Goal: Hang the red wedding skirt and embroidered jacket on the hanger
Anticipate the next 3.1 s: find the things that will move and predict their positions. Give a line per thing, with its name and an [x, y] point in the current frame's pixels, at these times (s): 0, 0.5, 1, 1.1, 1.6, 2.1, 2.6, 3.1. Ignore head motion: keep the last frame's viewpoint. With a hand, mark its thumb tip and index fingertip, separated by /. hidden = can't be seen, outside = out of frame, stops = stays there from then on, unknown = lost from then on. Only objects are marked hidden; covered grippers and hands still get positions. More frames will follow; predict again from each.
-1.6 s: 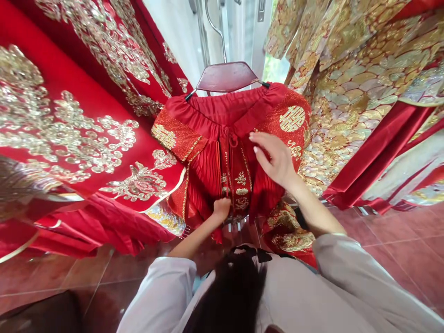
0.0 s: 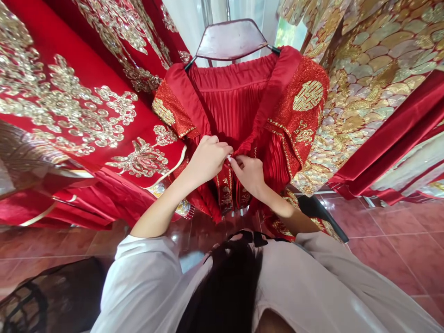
red pleated wedding skirt: [239, 143] [238, 140] [240, 139] [239, 138] [239, 139] [238, 148] [237, 148] [241, 182]
left hand: [225, 155]/[228, 158] [226, 155]/[229, 158] [226, 158]/[233, 158] [226, 157]/[233, 156] [225, 143]/[221, 132] [172, 114]/[175, 119] [138, 101]/[136, 98] [188, 163]/[184, 161]
right hand: [231, 160]/[232, 165] [229, 159]/[230, 166] [232, 159]/[232, 165] [233, 161]/[233, 168] [248, 172]/[251, 177] [303, 89]/[288, 104] [339, 64]/[340, 62] [303, 131]/[301, 126]

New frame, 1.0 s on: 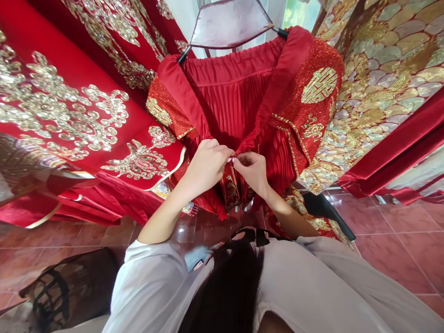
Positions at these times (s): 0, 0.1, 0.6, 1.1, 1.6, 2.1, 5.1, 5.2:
red pleated wedding skirt: [241, 137] [240, 136] [241, 136] [239, 147] [238, 147] [243, 182] [239, 140] [234, 135]
left hand: [226, 159]/[234, 158] [226, 157]/[234, 156] [224, 143]/[221, 131] [168, 112]/[171, 117] [131, 99]/[130, 95] [187, 163]/[184, 161] [279, 25]/[271, 18] [274, 28]/[283, 12]
right hand: [233, 159]/[233, 165] [235, 161]/[235, 168] [251, 172]/[254, 176] [313, 79]/[295, 97] [359, 47]/[359, 44] [312, 126]/[309, 121] unknown

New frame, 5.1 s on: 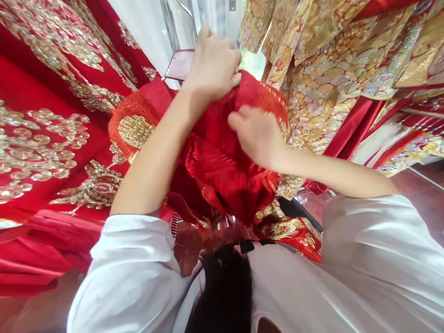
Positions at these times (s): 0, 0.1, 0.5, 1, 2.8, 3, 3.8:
dark red clothes hanger: [182, 65] [182, 65] [199, 65] [201, 65] [202, 69] stops
left hand: [242, 70]/[235, 64] [240, 73]/[244, 62] [152, 88]/[144, 108] [162, 63]/[156, 87] [160, 90]/[161, 110] [158, 90]/[158, 107] [216, 187]/[218, 191]

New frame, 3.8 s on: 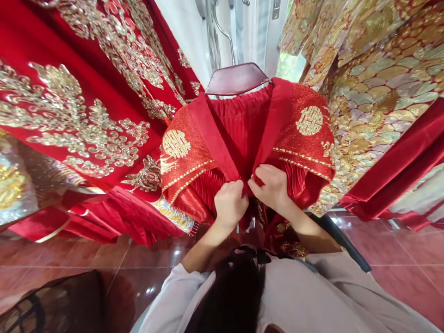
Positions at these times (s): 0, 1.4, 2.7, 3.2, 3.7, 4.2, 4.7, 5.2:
left hand: [236, 190]/[238, 194] [246, 202]/[245, 206] [247, 208]/[248, 209] [246, 199]/[246, 202] [248, 205]/[249, 208] [247, 209]/[248, 213] [246, 208]/[248, 213] [238, 198]/[243, 199]
right hand: [254, 174]/[263, 183] [253, 205]/[258, 209] [246, 194]/[245, 200] [242, 196]/[243, 201] [244, 182]/[244, 191] [236, 177]/[241, 187] [238, 180]/[241, 180] [237, 214]/[240, 223]

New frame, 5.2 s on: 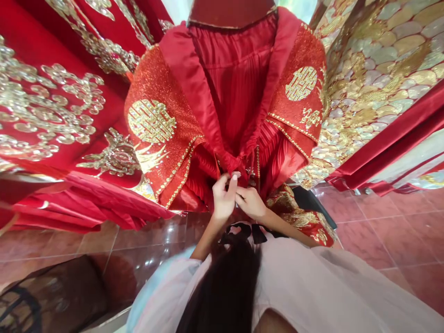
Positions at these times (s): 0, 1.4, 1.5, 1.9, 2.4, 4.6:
red pleated wedding skirt: [229, 128] [231, 128] [232, 129] [232, 128] [230, 129] [229, 145]
left hand: [233, 178]/[237, 179] [232, 186]/[239, 197] [234, 188]/[234, 196] [238, 182]/[239, 182] [243, 179]/[232, 174] unknown
right hand: [231, 195]/[235, 203] [237, 186]/[237, 199] [238, 186]/[238, 198] [238, 187]/[235, 195] [239, 187]/[237, 196] [339, 74]/[329, 78]

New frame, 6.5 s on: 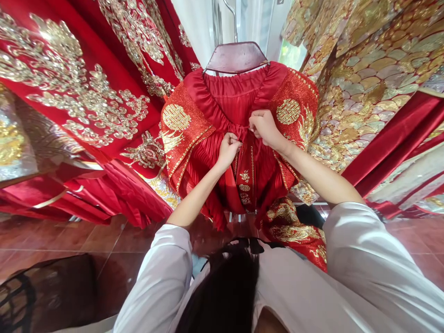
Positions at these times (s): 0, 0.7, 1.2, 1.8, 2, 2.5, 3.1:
left hand: [239, 145]/[237, 139] [214, 87]/[197, 108] [192, 97]/[192, 98] [240, 76]/[229, 87] [240, 88]/[228, 97] [231, 94]/[225, 96] [210, 98]/[207, 100]
right hand: [247, 123]/[246, 125] [265, 95]/[271, 92] [256, 122]/[255, 124] [240, 73]/[233, 82] [232, 90]/[225, 88] [236, 95]/[235, 97] [246, 90]/[250, 97]

